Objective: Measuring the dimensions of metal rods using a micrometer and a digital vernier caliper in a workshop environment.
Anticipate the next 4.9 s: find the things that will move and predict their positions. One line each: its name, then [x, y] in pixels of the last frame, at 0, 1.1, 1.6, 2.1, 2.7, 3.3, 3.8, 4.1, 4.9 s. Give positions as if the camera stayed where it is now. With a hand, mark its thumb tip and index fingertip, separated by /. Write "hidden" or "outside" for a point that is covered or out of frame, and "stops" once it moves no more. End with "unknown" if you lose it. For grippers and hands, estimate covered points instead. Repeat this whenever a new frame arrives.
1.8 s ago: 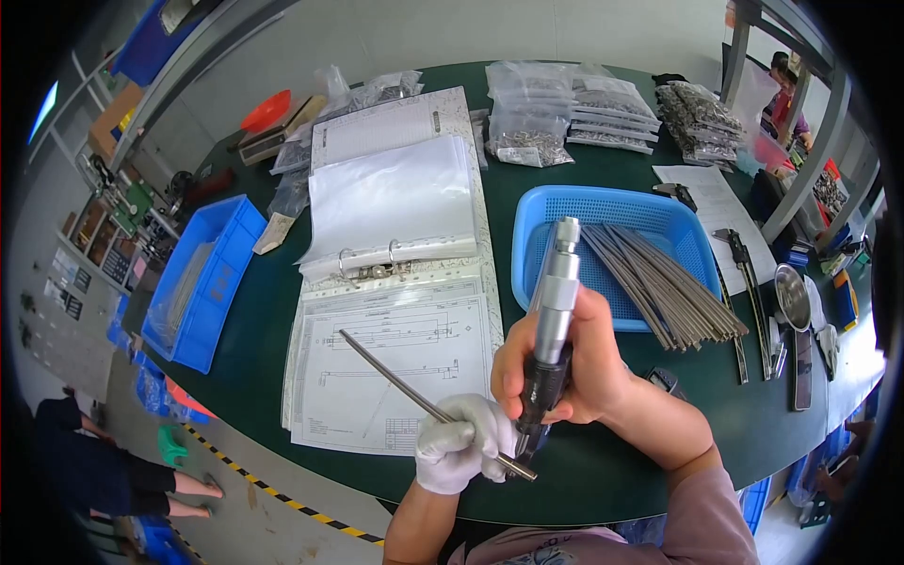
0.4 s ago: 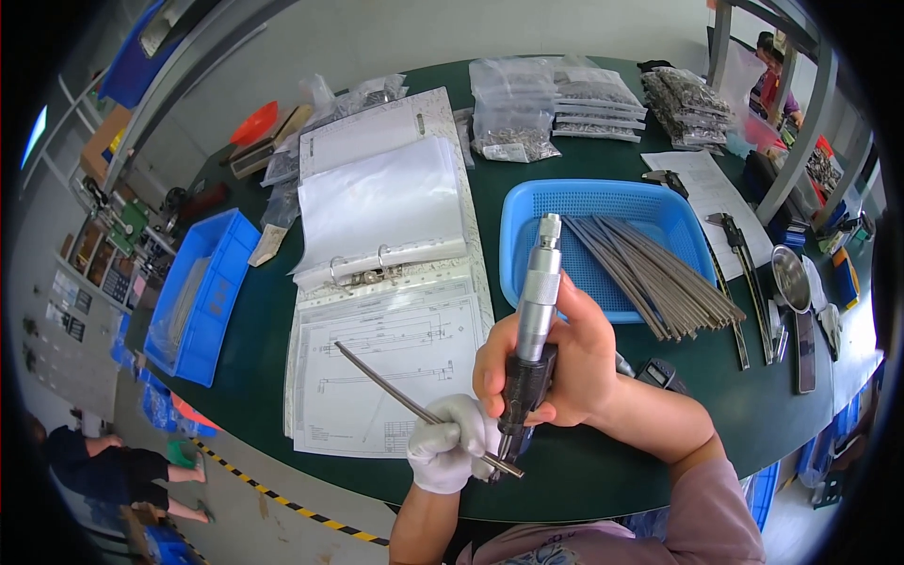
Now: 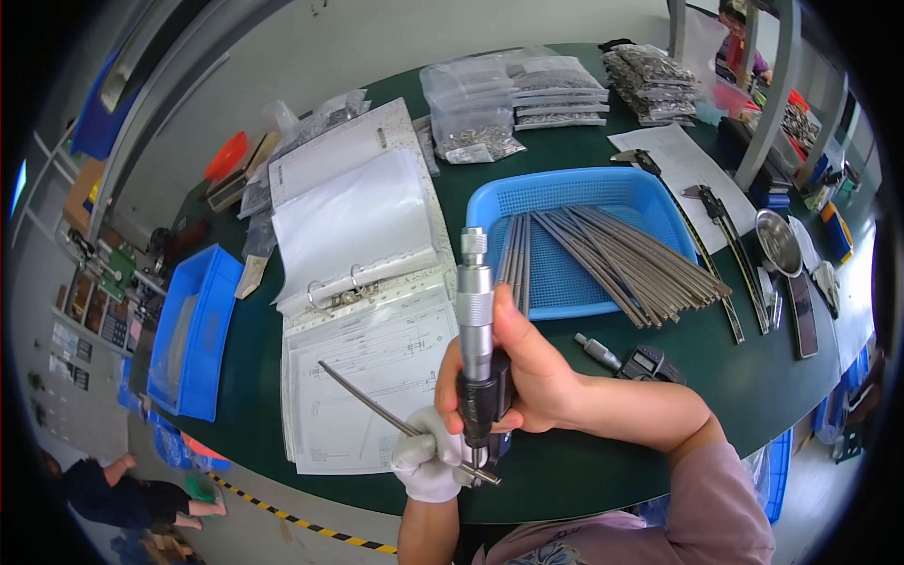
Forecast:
thin metal rod: [407, 428] [464, 498] [459, 484] [456, 480] [466, 477] [387, 481] [408, 435] [414, 441] [412, 441]
black and silver micrometer: [479, 367] [578, 431] [580, 429] [578, 425] [577, 415] [636, 365] [477, 485] [486, 479] [485, 476]
left hand: [409, 437]/[439, 455] [431, 486]/[479, 494] [434, 476]/[475, 478] [432, 466]/[478, 476] [447, 458]/[481, 480] [383, 467]/[424, 472] [417, 410]/[408, 416] [412, 415]/[401, 411] [412, 415]/[407, 414]
right hand: [515, 274]/[443, 405] [620, 398]/[564, 465] [626, 393]/[563, 458] [620, 375]/[561, 453] [593, 375]/[563, 442] [660, 292]/[611, 379] [520, 440]/[456, 495] [527, 439]/[455, 486] [523, 416]/[457, 492]

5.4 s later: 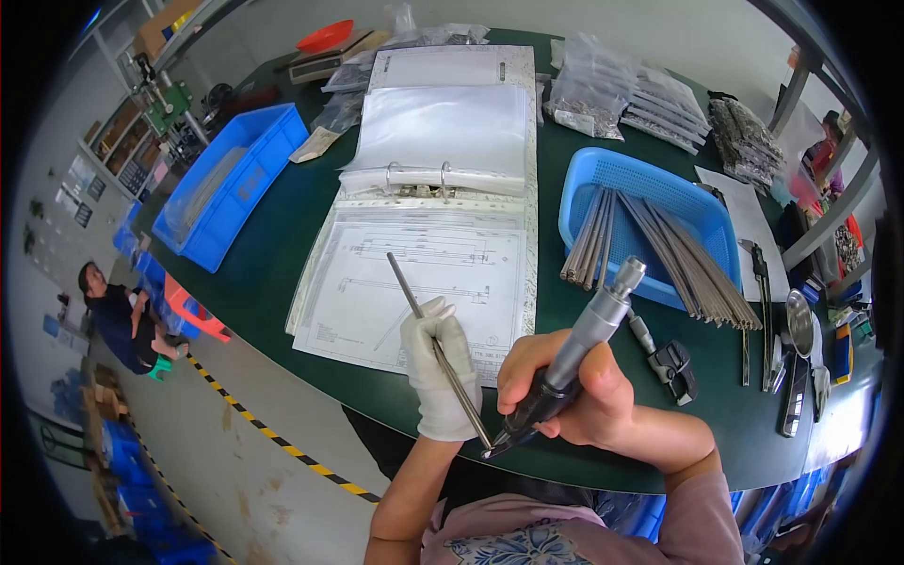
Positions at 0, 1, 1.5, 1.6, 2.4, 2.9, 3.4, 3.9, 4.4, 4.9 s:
thin metal rod: [439, 352] [435, 352] [432, 356] [432, 355] [432, 356] [429, 355] [428, 356] [426, 354] [416, 352] [443, 352]
black and silver micrometer: [559, 379] [559, 361] [556, 360] [552, 360] [548, 357] [546, 355] [553, 353] [540, 349] [528, 343] [538, 378]
left hand: [450, 324]/[448, 325] [443, 324]/[447, 318] [440, 327]/[445, 326] [439, 326]/[445, 327] [440, 327]/[446, 326] [436, 327]/[442, 324] [436, 326]/[442, 329] [437, 328]/[438, 318] [427, 327]/[427, 317] [453, 335]/[450, 330]
right hand: [617, 347]/[505, 397] [625, 303]/[505, 381] [633, 297]/[505, 377] [616, 305]/[496, 382] [607, 294]/[489, 384] [593, 308]/[488, 380] [603, 315]/[501, 381] [585, 306]/[488, 373] [564, 306]/[481, 365] [598, 339]/[503, 404]

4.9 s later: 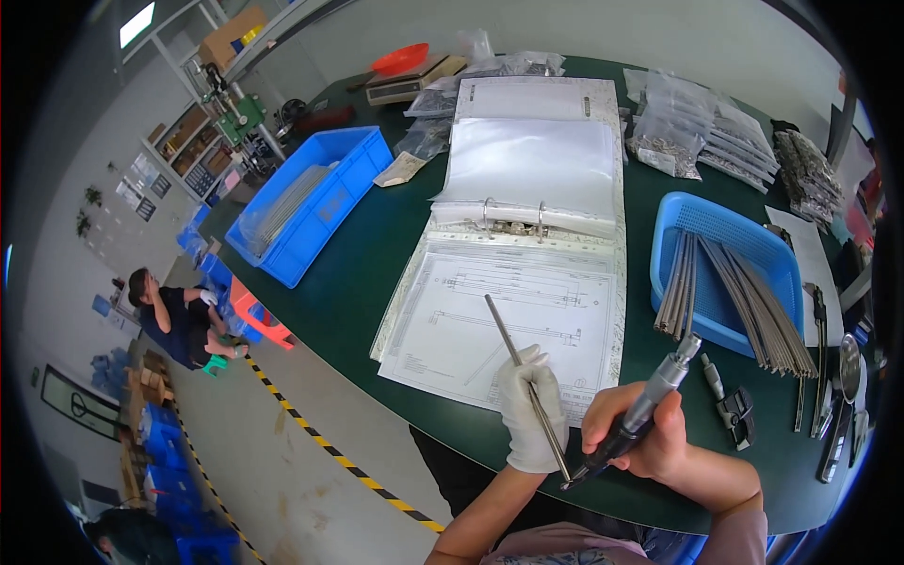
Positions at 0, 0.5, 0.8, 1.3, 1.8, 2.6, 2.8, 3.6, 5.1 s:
thin metal rod: [531, 388] [533, 386] [517, 396] [484, 429] [488, 438] [497, 423] [459, 403] [479, 407] [445, 390]
black and silver micrometer: [631, 424] [624, 423] [633, 425] [653, 436] [640, 435] [644, 431] [684, 456] [805, 422] [807, 428]
grey digital micrometer: [732, 408] [732, 408] [732, 408] [732, 408] [732, 408] [732, 408] [732, 408] [732, 408] [706, 417]
left hand: [543, 373]/[540, 367] [548, 374]/[542, 365] [527, 383]/[532, 381] [420, 428]/[470, 465] [428, 435]/[475, 474] [444, 418]/[480, 455] [432, 420]/[448, 432] [464, 472]/[459, 461] [486, 392]/[472, 392]
right hand: [689, 392]/[593, 444] [684, 371]/[599, 447] [675, 368]/[601, 429] [661, 397]/[627, 439] [651, 402]/[623, 437] [653, 417]/[632, 430] [682, 452]/[659, 453] [816, 398]/[809, 414] [709, 427]/[720, 415]

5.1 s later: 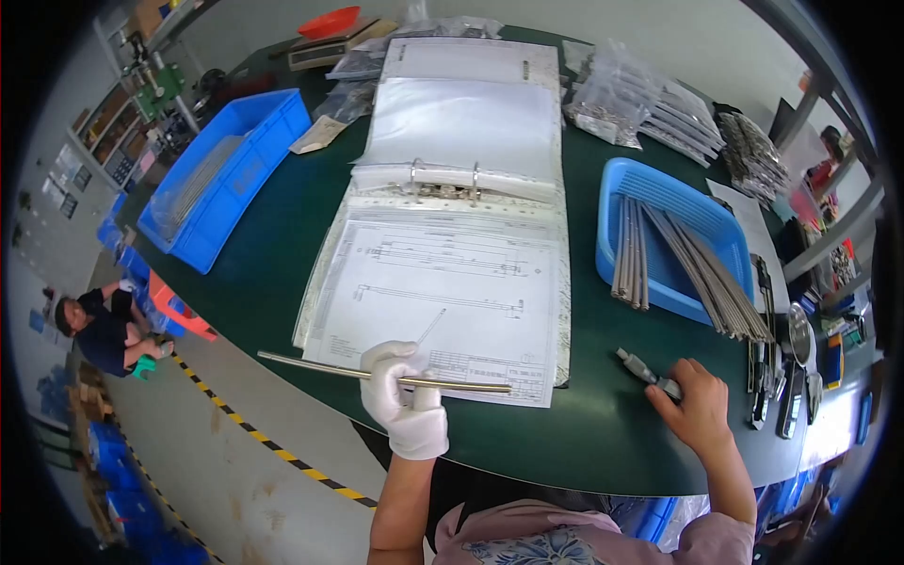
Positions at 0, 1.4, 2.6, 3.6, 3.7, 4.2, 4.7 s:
thin metal rod: [384, 377] [401, 415] [399, 417] [399, 412] [398, 411] [409, 390] [409, 405]
grey digital micrometer: [664, 386] [570, 382] hidden [568, 382] [567, 382] [568, 375] [574, 384]
left hand: [429, 375]/[415, 377] [425, 397]/[414, 405] [425, 397]/[414, 407] [429, 402]/[414, 404] [431, 404]/[414, 401] [417, 379]/[398, 353] [387, 388]/[421, 388]
right hand: [666, 395]/[677, 383] [586, 310]/[526, 389] unknown

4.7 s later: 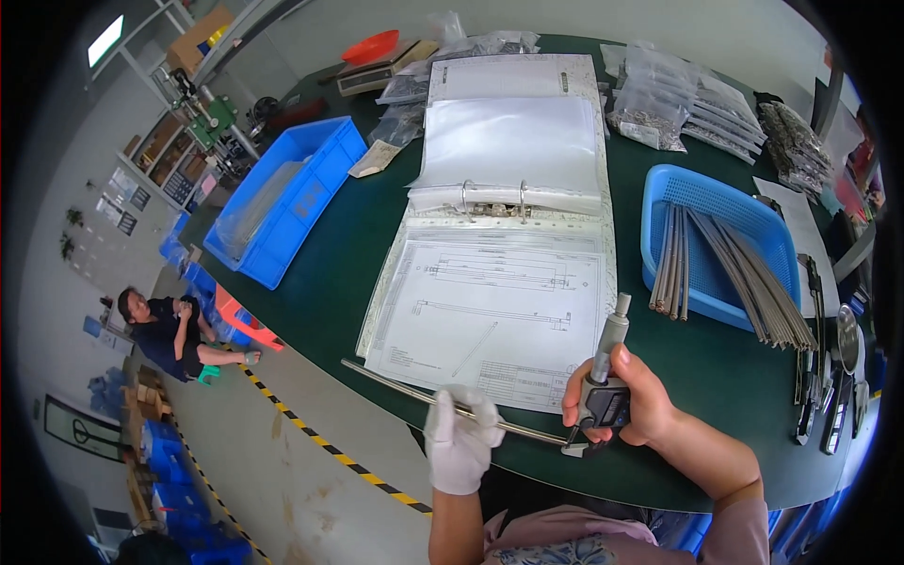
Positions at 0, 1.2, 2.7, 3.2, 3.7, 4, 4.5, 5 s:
left hand: [435, 395]/[466, 396] [446, 402]/[472, 423] [448, 402]/[485, 407] [445, 399]/[480, 408] [438, 398]/[479, 404] [435, 402]/[468, 399] [461, 403]/[484, 395] [446, 404]/[469, 395]
right hand: [624, 340]/[569, 402] [604, 328]/[562, 400] [617, 346]/[562, 410] [619, 341]/[557, 409] [616, 341]/[557, 407] [620, 337]/[559, 406] [627, 335]/[577, 392] [608, 342]/[566, 396]

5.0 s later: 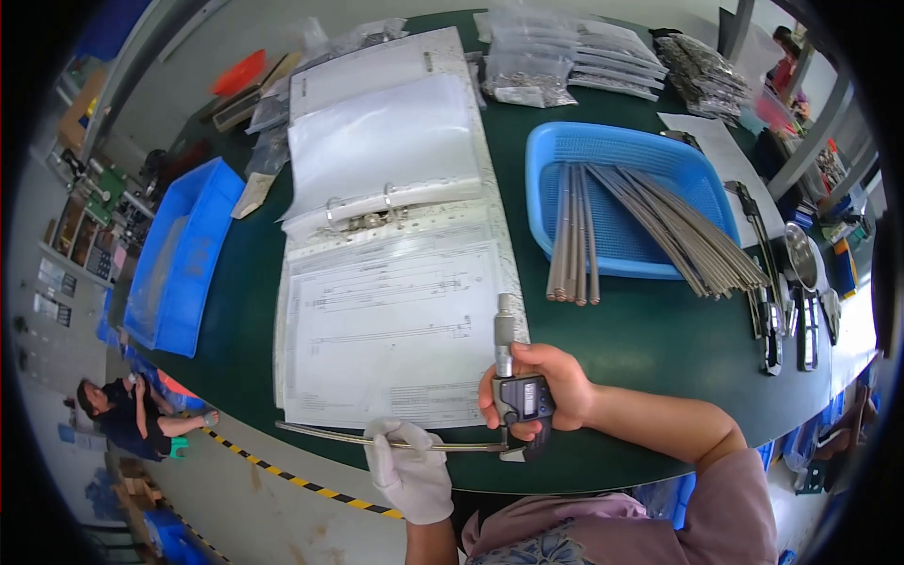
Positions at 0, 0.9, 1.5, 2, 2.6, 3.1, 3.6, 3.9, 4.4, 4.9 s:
thin metal rod: [390, 444] [394, 438] [395, 444] [397, 448] [403, 444] [438, 444] [438, 443] [438, 445] [472, 444] [471, 448]
left hand: [371, 439]/[391, 424] [390, 434]/[411, 430] [384, 436]/[408, 438] [386, 445]/[412, 443] [378, 440]/[398, 443] [396, 434]/[422, 439] [380, 435]/[410, 436] [376, 433]/[405, 440] [413, 430]/[444, 435] [382, 432]/[407, 440]
right hand: [520, 340]/[489, 405] [540, 318]/[508, 393] [541, 322]/[507, 398] [523, 333]/[494, 403] [516, 333]/[489, 406] [520, 331]/[489, 404] [522, 333]/[489, 406] [523, 331]/[486, 403] [526, 326]/[488, 397] [521, 332]/[486, 406]

